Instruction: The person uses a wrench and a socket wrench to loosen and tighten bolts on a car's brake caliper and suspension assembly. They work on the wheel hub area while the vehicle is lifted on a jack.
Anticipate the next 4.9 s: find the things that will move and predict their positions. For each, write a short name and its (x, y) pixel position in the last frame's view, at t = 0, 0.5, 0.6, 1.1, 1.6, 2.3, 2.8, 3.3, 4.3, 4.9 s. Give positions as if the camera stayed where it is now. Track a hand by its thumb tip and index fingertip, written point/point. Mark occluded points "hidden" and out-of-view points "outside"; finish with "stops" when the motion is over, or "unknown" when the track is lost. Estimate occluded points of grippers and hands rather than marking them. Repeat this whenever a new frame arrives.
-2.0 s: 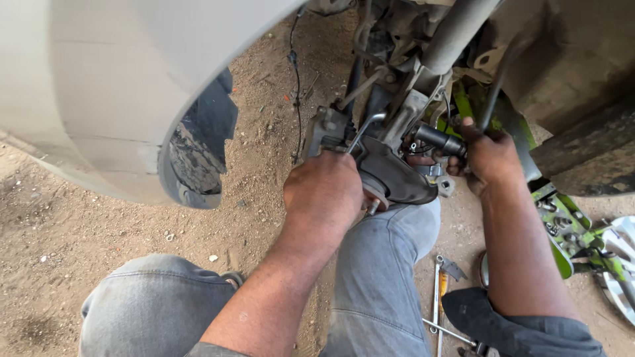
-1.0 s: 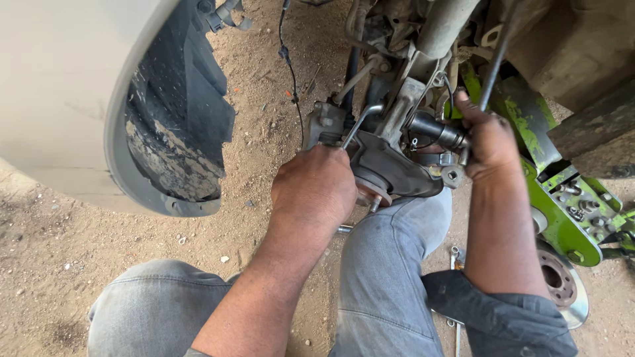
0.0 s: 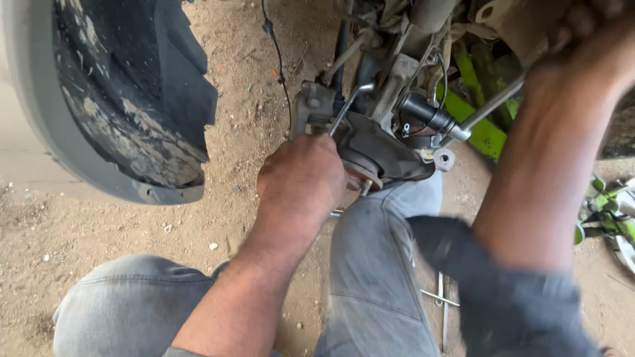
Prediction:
sliding T-bar socket wrench: (493, 104) (449, 180) (449, 180) (454, 178) (496, 104) (500, 108) (441, 175) (435, 191) (483, 86) (498, 86)
left hand: (327, 153)/(321, 165) (330, 151)/(324, 162) (332, 150)/(326, 160) (339, 162)/(324, 165) (336, 159)/(323, 163) (334, 163)/(324, 167) (326, 163)/(318, 170) (325, 159)/(323, 166) (326, 160)/(319, 169) (326, 164)/(314, 169)
right hand: outside/(619, 3) (475, 172)/(485, 145) (470, 151)/(478, 116) (425, 119)/(436, 99) (451, 111)/(440, 106) (431, 119)/(442, 110) (452, 223)/(451, 202) (430, 129)/(436, 101) (452, 108)/(441, 111) (444, 111)/(451, 104)

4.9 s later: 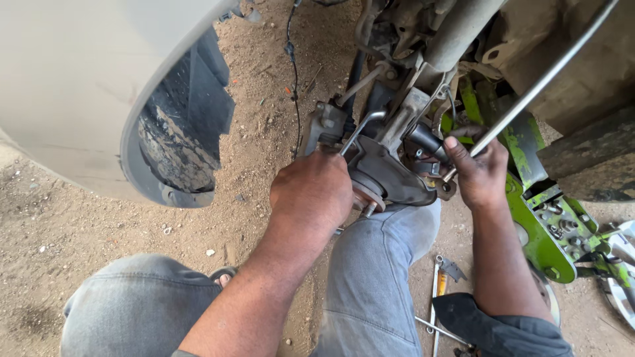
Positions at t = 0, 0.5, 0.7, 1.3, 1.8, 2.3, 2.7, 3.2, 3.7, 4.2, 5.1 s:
sliding T-bar socket wrench: (501, 125) (509, 138) (454, 213) (464, 164) (479, 129) (463, 212) (518, 233) (436, 269) stops
right hand: (449, 141)/(456, 136) (600, 125)/(521, 122) (526, 188)/(474, 174) (441, 154)/(439, 140) (449, 138)/(444, 141) (446, 162)/(457, 145) (470, 246)/(473, 248) (494, 198)/(488, 198) (415, 130)/(416, 127) (417, 135)/(424, 120) (480, 150)/(481, 144)

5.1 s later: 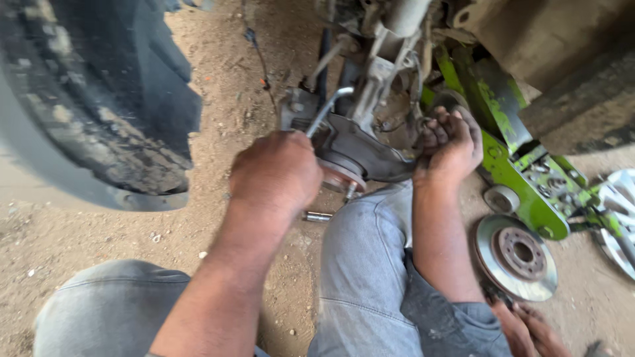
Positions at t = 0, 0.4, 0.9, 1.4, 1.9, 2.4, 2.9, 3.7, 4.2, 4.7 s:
offset ring wrench: (317, 121) (320, 132) (270, 192) (302, 287) (342, 253) (385, 201) (407, 140) (493, 127) (483, 128) (476, 134)
left hand: (305, 155)/(294, 169) (297, 162)/(277, 164) (280, 244)/(262, 251) (299, 310)/(285, 302) (330, 279)/(312, 274) (367, 213)/(344, 220) (377, 113)/(361, 122) (335, 65)/(339, 79) (336, 71)/(337, 77) (335, 71)/(336, 68)
right hand: (453, 117)/(452, 111) (605, 143)/(615, 141) (424, 176)/(428, 170) (436, 193)/(438, 196) (428, 171)/(420, 179) (452, 178)/(437, 170) (492, 156)/(456, 164) (502, 149)/(476, 144) (484, 143)/(462, 143) (478, 145)/(455, 145)

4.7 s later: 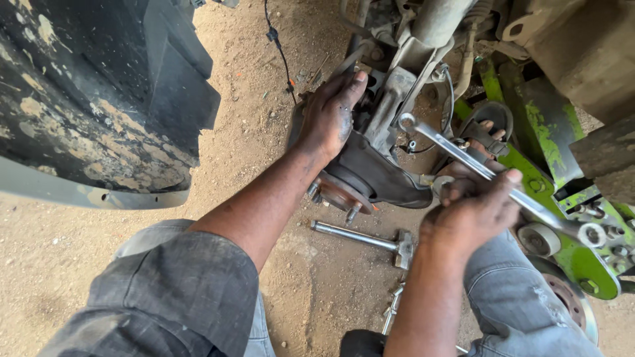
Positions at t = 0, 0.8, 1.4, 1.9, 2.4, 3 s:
offset ring wrench: (499, 179) (435, 252) (326, 312) stops
left hand: (362, 74)/(367, 71) (365, 59)/(376, 54) (364, 63)/(382, 65) (365, 76)/(374, 82) (362, 78)/(362, 85) (364, 75)/(365, 89)
right hand: (526, 179)/(497, 174) (448, 240)/(434, 241) (452, 167)/(444, 182) (456, 165)/(441, 177) (452, 166)/(443, 175) (445, 175)/(446, 176)

